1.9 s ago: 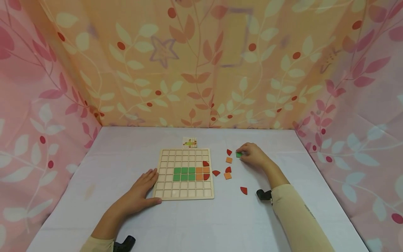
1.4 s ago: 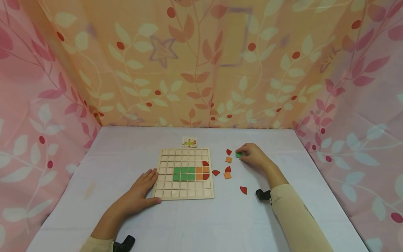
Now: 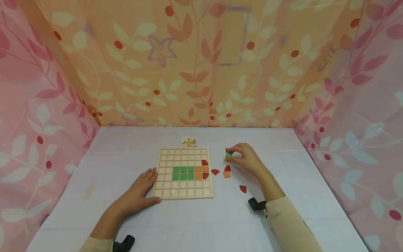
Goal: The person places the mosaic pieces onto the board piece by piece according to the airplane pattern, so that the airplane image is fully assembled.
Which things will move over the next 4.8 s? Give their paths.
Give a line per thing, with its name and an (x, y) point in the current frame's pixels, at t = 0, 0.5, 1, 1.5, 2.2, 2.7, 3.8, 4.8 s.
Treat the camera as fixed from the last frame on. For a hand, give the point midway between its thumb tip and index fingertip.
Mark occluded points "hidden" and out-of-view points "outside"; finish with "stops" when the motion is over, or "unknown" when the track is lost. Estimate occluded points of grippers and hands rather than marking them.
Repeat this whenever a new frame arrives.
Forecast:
green square tile: (229, 155) (214, 158) (199, 162) (186, 166) (173, 174) (170, 177) stops
right hand: (228, 155) (213, 159) (198, 162) (184, 167) (170, 175) (167, 178) (164, 179) (178, 173)

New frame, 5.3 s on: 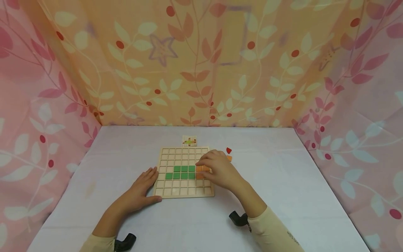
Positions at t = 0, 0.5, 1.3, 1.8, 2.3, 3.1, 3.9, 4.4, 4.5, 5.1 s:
red quarter-circle tile: (228, 168) (228, 168) (228, 168) (228, 167) (228, 168) (228, 167) (214, 161) (194, 161) (190, 162) (175, 166)
right hand: (197, 171) (212, 168) (228, 166) (229, 169) (228, 169) (228, 168) (213, 162) (193, 162) (189, 162) (173, 166)

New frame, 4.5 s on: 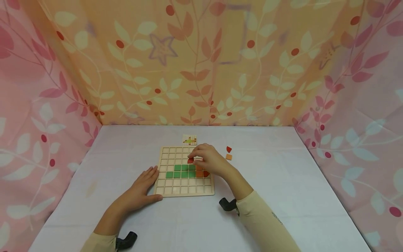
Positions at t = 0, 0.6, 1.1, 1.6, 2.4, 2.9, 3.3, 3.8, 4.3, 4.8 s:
red quarter-circle tile: (190, 161) (175, 165) (172, 167) stops
right hand: (189, 161) (173, 165) (170, 167) (168, 169) (168, 170) (168, 169) (175, 166) (193, 166) (208, 167) (215, 167)

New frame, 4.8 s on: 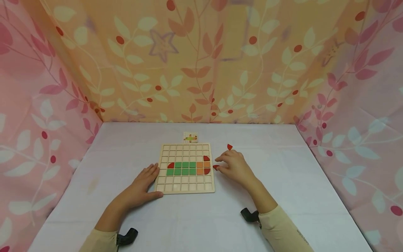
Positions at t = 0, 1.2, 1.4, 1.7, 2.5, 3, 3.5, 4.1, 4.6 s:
red quarter-circle tile: (216, 168) (216, 167) (216, 167) (216, 167) (215, 164) (209, 156) (188, 154) (167, 165) (164, 171)
right hand: (216, 165) (216, 168) (216, 168) (216, 168) (214, 165) (208, 157) (187, 155) (164, 165) (162, 171)

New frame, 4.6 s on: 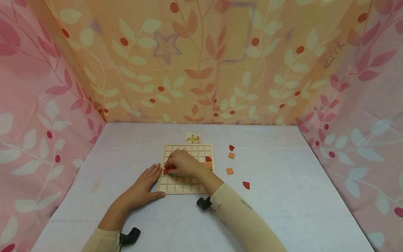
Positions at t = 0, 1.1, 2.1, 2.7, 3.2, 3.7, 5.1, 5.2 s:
right hand: (165, 171) (163, 174) (180, 172) (209, 169) (220, 166) (227, 165) (230, 173) (230, 173)

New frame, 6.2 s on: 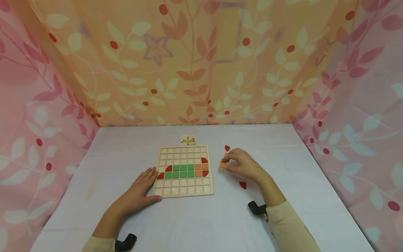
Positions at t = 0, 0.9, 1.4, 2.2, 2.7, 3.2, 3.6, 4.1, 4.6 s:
orange square tile: (223, 165) (197, 155) (185, 159) stops
right hand: (224, 166) (196, 156) (183, 159) (182, 161) (181, 162) (181, 162) (187, 159) (204, 155) (217, 145)

